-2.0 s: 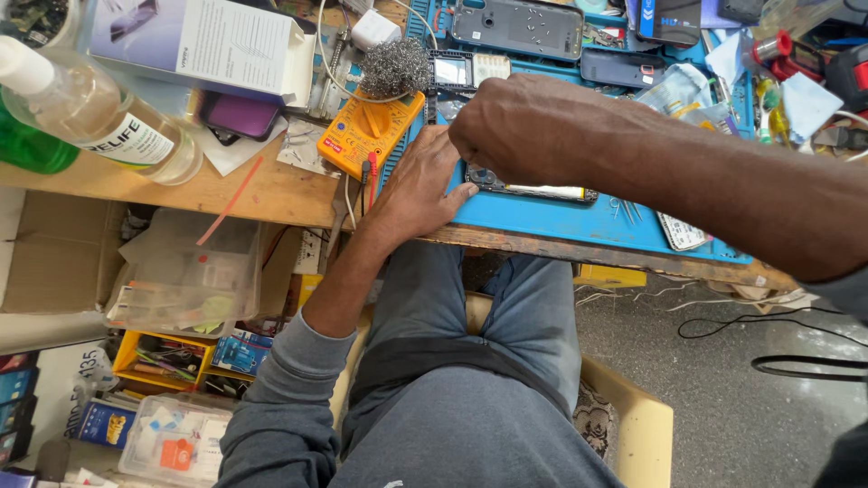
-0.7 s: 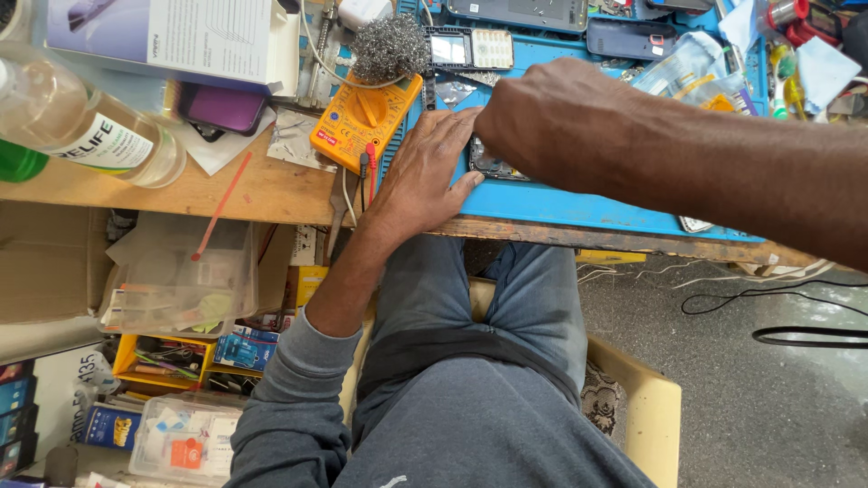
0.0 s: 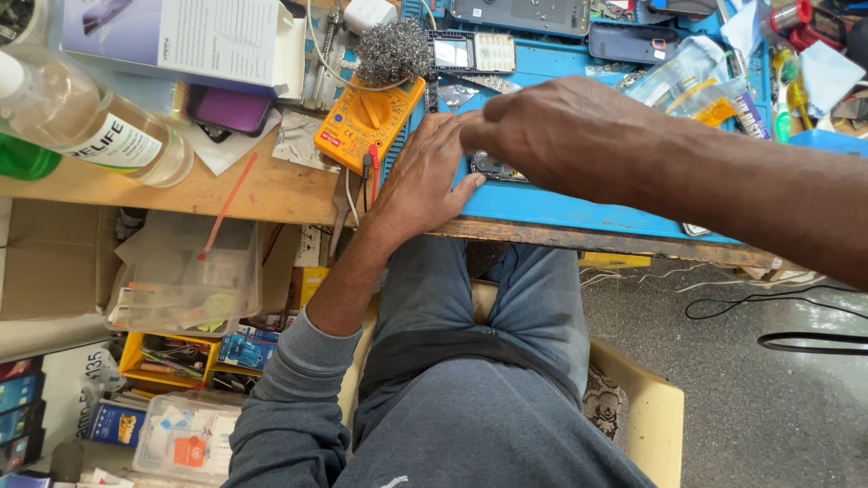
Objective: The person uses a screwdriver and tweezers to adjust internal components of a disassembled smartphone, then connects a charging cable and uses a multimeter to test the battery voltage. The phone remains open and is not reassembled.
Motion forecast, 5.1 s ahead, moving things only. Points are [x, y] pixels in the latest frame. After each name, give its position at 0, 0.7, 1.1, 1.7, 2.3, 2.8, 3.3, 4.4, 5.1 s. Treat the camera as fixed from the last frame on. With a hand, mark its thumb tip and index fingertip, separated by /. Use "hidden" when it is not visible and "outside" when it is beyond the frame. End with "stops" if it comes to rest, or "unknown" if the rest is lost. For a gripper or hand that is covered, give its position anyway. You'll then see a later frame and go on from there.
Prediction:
black and silver precision screwdriver: hidden [533, 157] [558, 164] [640, 194] [659, 210] [622, 221] [616, 229] [614, 246] [609, 245]
left hand: [481, 180]/[472, 113] [486, 199]/[486, 132] [490, 208]/[497, 162] [504, 218]/[507, 194] [522, 213]/[515, 203] [593, 77]/[588, 68] [596, 104]/[595, 96] [489, 243]/[531, 237] [491, 241]/[529, 235]
right hand: [507, 152]/[486, 139] [508, 184]/[548, 123] [533, 182]/[601, 127] [611, 203]/[712, 170] [625, 221]/[724, 185] [604, 234]/[680, 192] [596, 240]/[668, 203] [599, 253]/[669, 228] [593, 251]/[662, 228]

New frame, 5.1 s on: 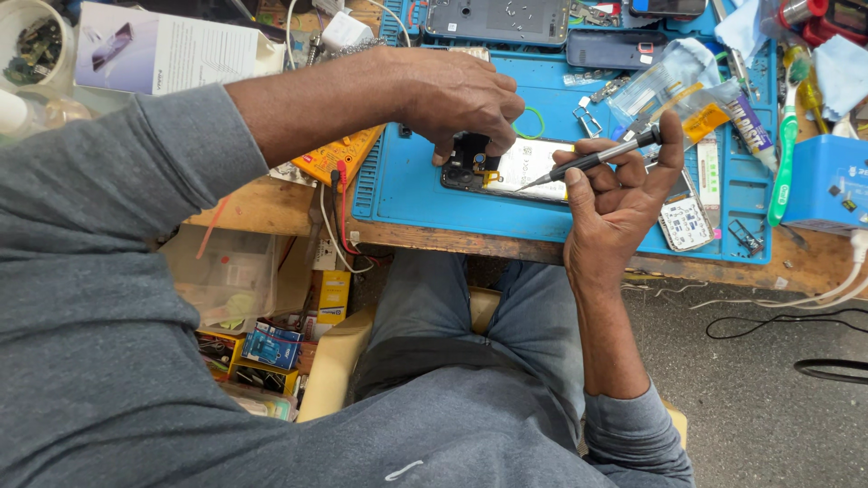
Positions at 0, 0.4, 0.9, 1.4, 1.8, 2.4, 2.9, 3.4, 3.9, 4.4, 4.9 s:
black and silver precision screwdriver: [591, 160] [591, 160] [587, 164] [590, 121] [593, 130] [552, 140] [564, 137] [601, 130] [614, 137] [650, 129] [634, 111]
left hand: [438, 163]/[487, 154] [435, 167]/[469, 151] [455, 209]/[481, 175] [457, 195]/[460, 115] [475, 200]/[477, 159] [472, 195]/[466, 164] [475, 198]/[467, 165] [491, 154]/[488, 138] outside [473, 204]/[498, 117] [468, 199]/[493, 106]
right hand: [569, 169]/[670, 129] [563, 173]/[660, 134] [563, 175]/[655, 133] [562, 132]/[654, 81] [552, 136]/[652, 82] [505, 147]/[557, 88] [515, 144]/[579, 92] [555, 133]/[660, 90] [596, 135]/[716, 100] [632, 139]/[728, 111] [627, 133]/[642, 80]

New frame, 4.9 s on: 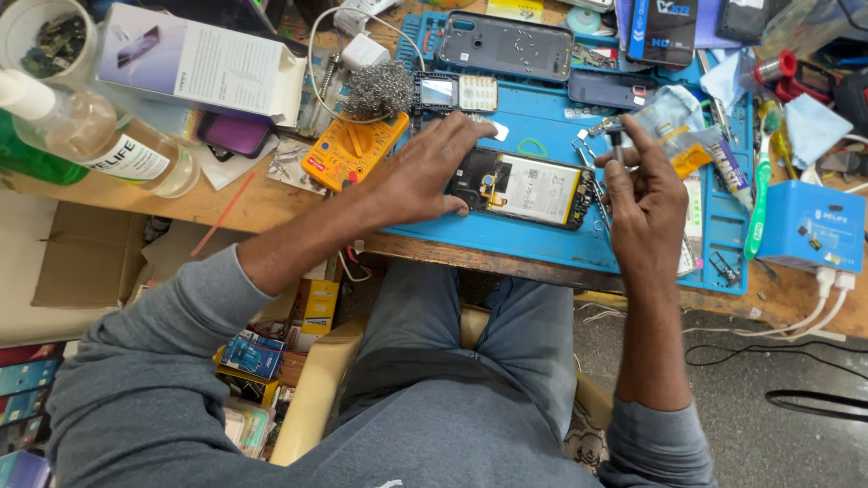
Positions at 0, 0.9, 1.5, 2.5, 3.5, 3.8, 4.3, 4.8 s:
opened smartphone with white battery: [522, 187] [496, 194] [492, 198] stops
black and silver precision screwdriver: [617, 144] [545, 154] stops
silver metal tweezers: [597, 187] [597, 187] [552, 133] [502, 115] [493, 114] [488, 121] [480, 133] [490, 137]
black plastic motherboard cover: [473, 178] [473, 178] [473, 178] [473, 178] [473, 178] [473, 178] [453, 196] [460, 187]
left hand: [462, 213]/[492, 129] [450, 231]/[449, 153] [448, 231]/[445, 154] [444, 233]/[442, 158] [445, 234]/[442, 163] [444, 236]/[440, 162] stops
right hand: [611, 162]/[626, 117] [604, 221]/[612, 189] [529, 154]/[545, 131] [496, 134]/[500, 116] [487, 138]/[491, 111] [480, 145]/[480, 125] [471, 155]/[472, 133] [473, 160]/[489, 124]

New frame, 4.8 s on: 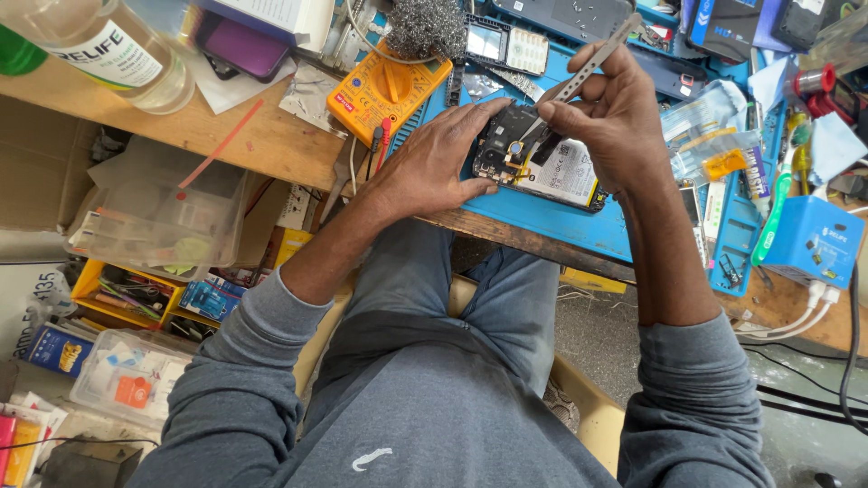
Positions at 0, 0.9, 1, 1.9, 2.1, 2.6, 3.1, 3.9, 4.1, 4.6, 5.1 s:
opened smartphone with white battery: [542, 160] [535, 166] [533, 169] [526, 173] stops
silver metal tweezers: [579, 79] outside [597, 11] [539, 213] [549, 206] [570, 239] [559, 215] [573, 211] [573, 217] [564, 219] [539, 206]
black plastic motherboard cover: [510, 137] outside hidden hidden hidden hidden hidden hidden hidden hidden [507, 10]
left hand: [495, 191]/[503, 95] [491, 193]/[502, 97] [492, 193]/[500, 100] [487, 206]/[487, 120] [487, 208]/[488, 118] [486, 209]/[486, 122] [486, 208]/[489, 121] [494, 206]/[487, 134] [497, 203]/[486, 133] [496, 207]/[486, 136] [487, 212]/[489, 131]
right hand: [546, 104]/[572, 64] outside outside [521, 204]/[515, 192] [534, 197]/[533, 183] [546, 233]/[550, 222] [535, 210]/[543, 202] [553, 203]/[556, 198] [557, 204]/[558, 201] [552, 209]/[551, 204] [518, 200]/[524, 183]

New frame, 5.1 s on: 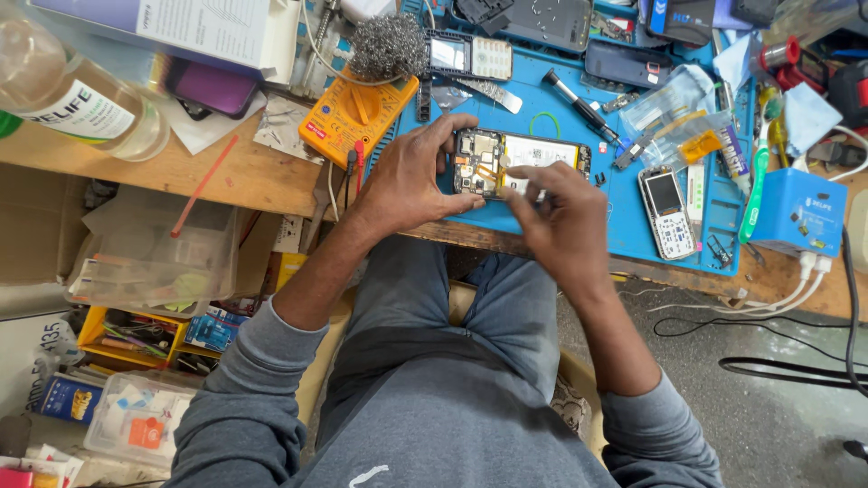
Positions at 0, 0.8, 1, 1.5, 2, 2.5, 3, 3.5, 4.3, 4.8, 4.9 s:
opened smartphone with white battery: [519, 163] [512, 165] [517, 164] [517, 114] [506, 134] [509, 141] stops
silver metal tweezers: [534, 194] outside [524, 54] [595, 78] [530, 93] [504, 89] [514, 97] [565, 85] [570, 92] [573, 109] [568, 112]
left hand: [481, 206]/[473, 122] [479, 200]/[473, 113] [474, 203]/[474, 114] [508, 119]/[504, 71] [519, 133]/[518, 96] [520, 141]/[521, 108] [524, 142]/[525, 107] [524, 145]/[527, 113] stops
right hand: [512, 190]/[516, 172] outside [501, 54]/[526, 53] [551, 112]/[550, 110] [523, 104]/[521, 59] [528, 104]/[501, 51] [527, 109]/[507, 54] [553, 106]/[538, 33] [544, 100]/[545, 111] [543, 107]/[544, 101] [541, 112]/[546, 102]

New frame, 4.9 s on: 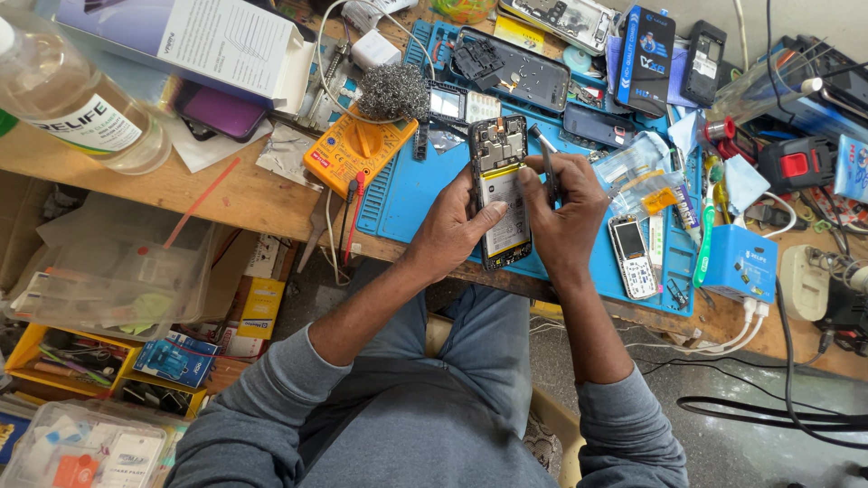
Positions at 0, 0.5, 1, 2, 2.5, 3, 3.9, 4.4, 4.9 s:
opened smartphone with white battery: [500, 192] [500, 192] [504, 197] [498, 220] [499, 219] [499, 213] [484, 164] [502, 150] [486, 166]
silver metal tweezers: [549, 174] [518, 183] [513, 188] [549, 163] [546, 158] [553, 160] [534, 198] stops
left hand: [509, 202]/[510, 168] [507, 201]/[508, 170] [510, 208]/[516, 170] [499, 191]/[509, 190] [498, 191]/[506, 193] [506, 179]/[516, 166] [507, 243]/[493, 200] [514, 225]/[498, 173] [494, 230]/[479, 175]
right hand: [525, 171]/[530, 163] [523, 189]/[515, 159] [529, 187]/[523, 164] [508, 194]/[520, 176] [516, 196]/[517, 169] [532, 193]/[540, 147] [537, 250]/[548, 220] [623, 391]/[623, 373] [585, 371]/[607, 342]

